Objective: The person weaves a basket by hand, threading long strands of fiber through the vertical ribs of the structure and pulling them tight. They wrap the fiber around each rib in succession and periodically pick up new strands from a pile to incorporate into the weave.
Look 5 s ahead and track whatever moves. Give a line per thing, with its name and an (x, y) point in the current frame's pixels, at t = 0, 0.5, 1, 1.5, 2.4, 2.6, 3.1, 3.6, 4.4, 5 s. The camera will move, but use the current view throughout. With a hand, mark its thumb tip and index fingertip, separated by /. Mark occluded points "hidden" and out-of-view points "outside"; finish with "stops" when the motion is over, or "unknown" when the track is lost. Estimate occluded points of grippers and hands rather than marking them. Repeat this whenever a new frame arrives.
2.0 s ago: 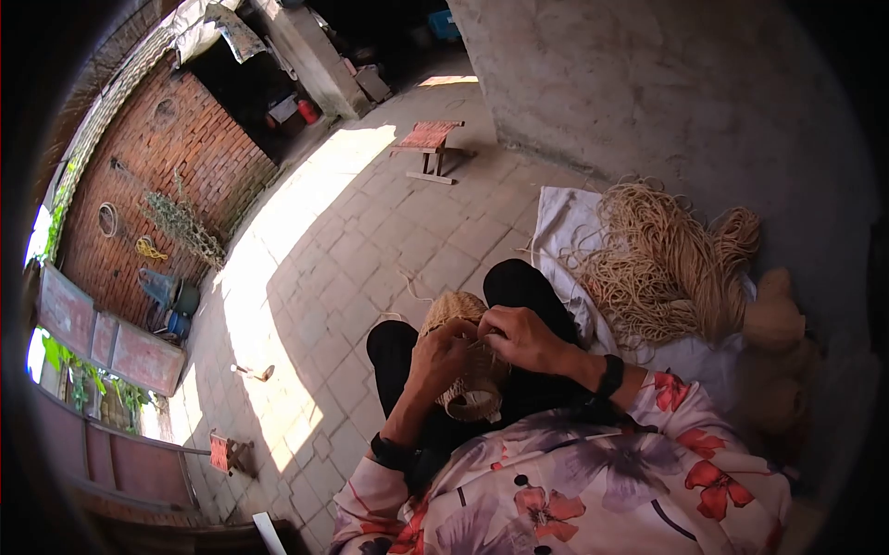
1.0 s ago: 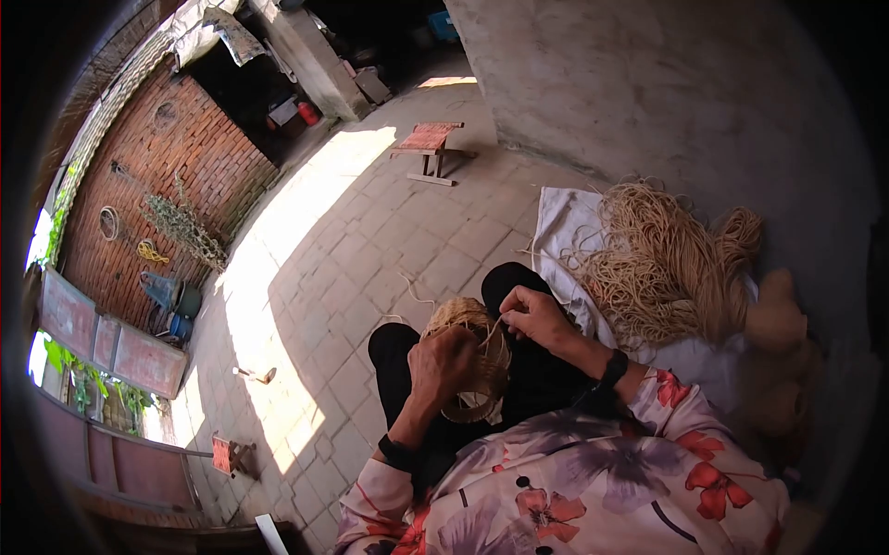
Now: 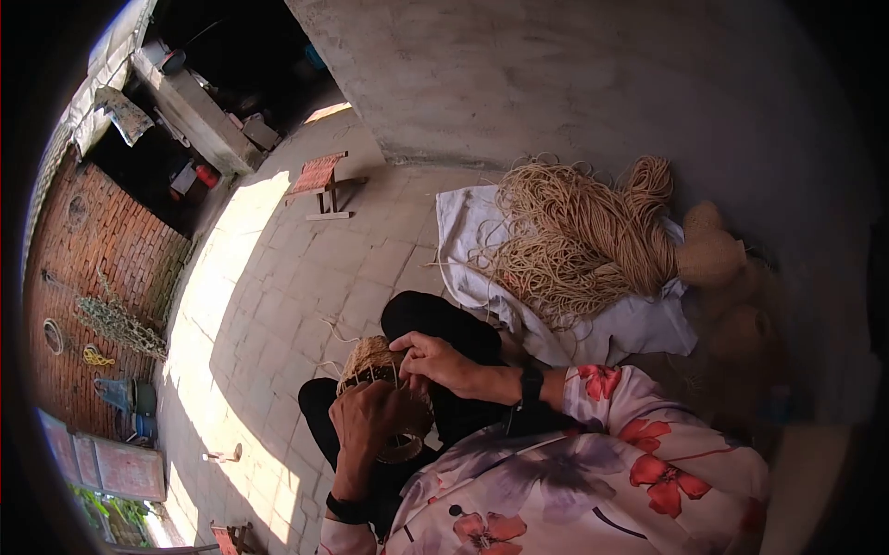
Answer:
long fiber strand: hidden hidden hidden (490, 308) (439, 273) (445, 301) (362, 313) (457, 415) (411, 367) (379, 403)
left hand: (397, 394)/(387, 397) (408, 389)/(403, 382) (412, 374)/(402, 375) (404, 364)/(396, 363) (399, 355)/(387, 323) (431, 372)/(425, 360) (207, 351)/(214, 355) (279, 394)/(276, 394) (290, 424)/(288, 424) (331, 416)/(331, 408)
right hand: (404, 365)/(396, 347) (434, 342)/(423, 348) (561, 332)/(562, 334) (540, 315)/(540, 320) (457, 336)/(451, 332) (463, 343)/(453, 341) (584, 253)/(577, 254) (525, 255)/(528, 239) (595, 267)/(598, 271) (353, 382)/(347, 370)

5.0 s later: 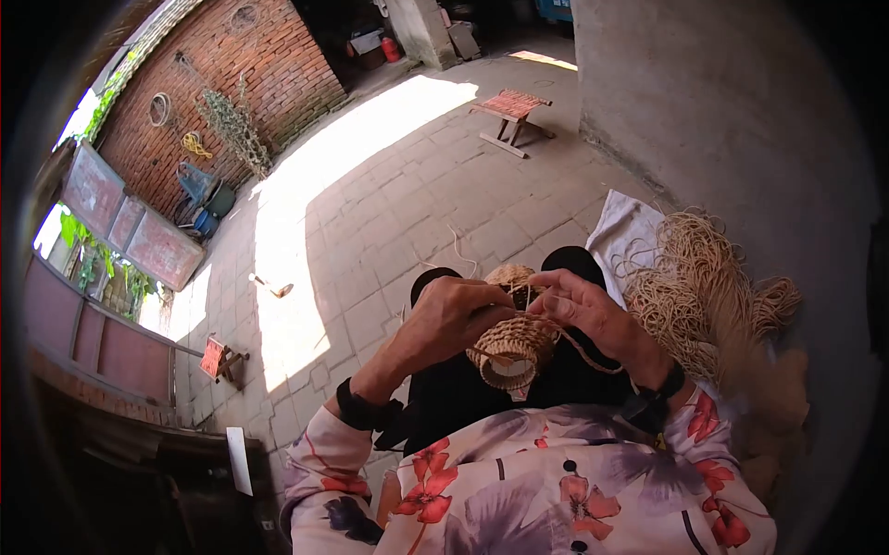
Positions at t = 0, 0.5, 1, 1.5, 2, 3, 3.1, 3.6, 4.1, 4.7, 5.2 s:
long fiber strand: (558, 329) (455, 353) (531, 338) (555, 337) (514, 350) (526, 345) (525, 346) (534, 349) (537, 344) (535, 353) (560, 356)
left hand: (508, 313)/(507, 306) (394, 359)/(396, 363) (435, 345)/(440, 369) (460, 358)/(463, 355) (500, 344)/(496, 340) (517, 342)/(518, 342) (516, 346)/(516, 342) (521, 337)/(532, 355) (527, 343)/(529, 347) (516, 362)/(526, 357) (533, 324)/(546, 306)
right hand: (551, 296)/(535, 282) (535, 342)/(537, 344) (603, 319)/(601, 338) (618, 324)/(621, 322) (524, 357)/(525, 344) (538, 353)/(541, 345) (536, 348)/(540, 340) (545, 352)/(542, 344) (544, 349)/(545, 344) (542, 354)/(543, 357) (570, 358)/(570, 361)

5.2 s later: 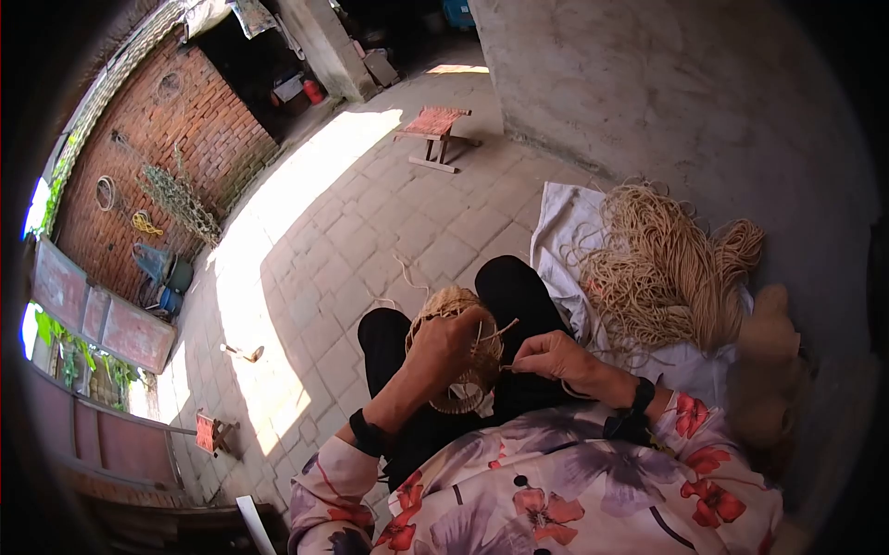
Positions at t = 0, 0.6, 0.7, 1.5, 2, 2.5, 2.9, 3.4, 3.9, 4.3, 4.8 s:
left hand: (470, 344)/(479, 323) (413, 362)/(403, 347) (412, 373)/(399, 356) (471, 332)/(485, 301) (480, 318)/(494, 293) (458, 298)/(470, 270) (431, 318)/(433, 279) (404, 305)/(409, 276) (393, 338)/(381, 301) (414, 349)/(404, 312) (406, 342)/(406, 319)
right hand: (516, 368)/(518, 370) (499, 313)/(498, 318) (485, 316)/(485, 321) (486, 330)/(490, 328) (482, 326)/(483, 325) (474, 293)/(466, 299) (477, 315)/(477, 305) (447, 300)/(451, 296) (434, 325)/(429, 318) (422, 338)/(418, 331) (456, 310)/(461, 308)

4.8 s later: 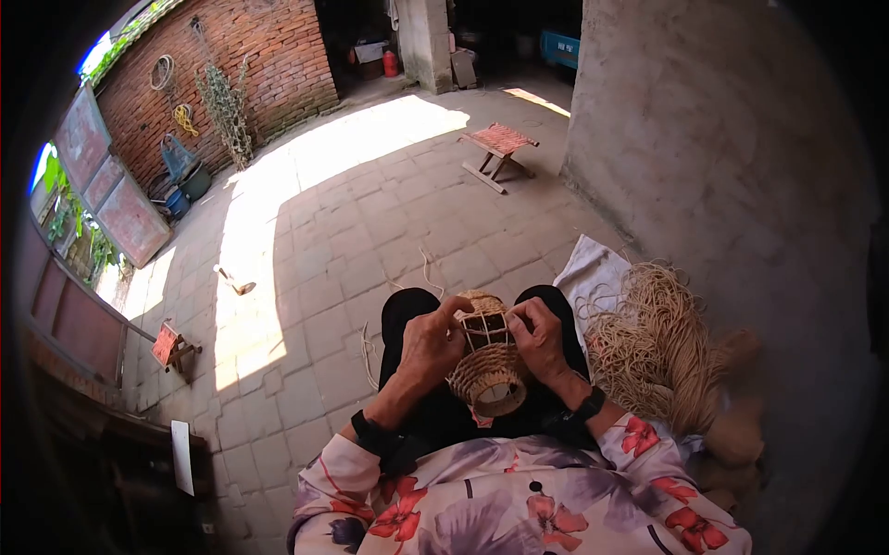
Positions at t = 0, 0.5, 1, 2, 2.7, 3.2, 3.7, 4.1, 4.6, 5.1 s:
left hand: (455, 331)/(465, 309) (451, 338)/(447, 336) (472, 346)/(466, 341) (472, 349)/(469, 346) (467, 341)/(466, 344) stops
right hand: (511, 317)/(514, 317) (480, 314)/(472, 318) (475, 327)/(476, 332) (479, 337)/(485, 342) (475, 343)/(477, 336) (512, 311)/(510, 310) (508, 305)/(524, 313) (521, 309)/(523, 312) (540, 326)/(548, 343) (502, 348)/(522, 339)

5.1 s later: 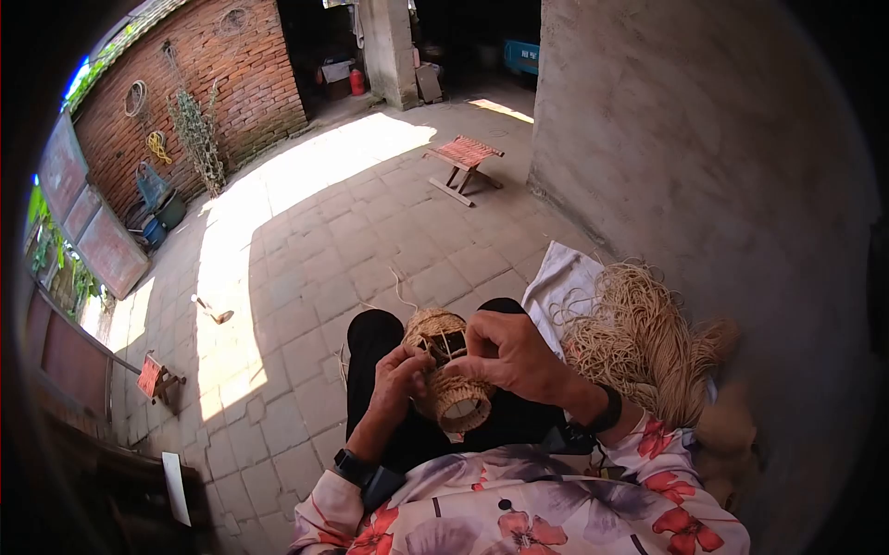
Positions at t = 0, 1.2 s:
right hand: (457, 367)/(477, 357) (424, 337)/(434, 333)

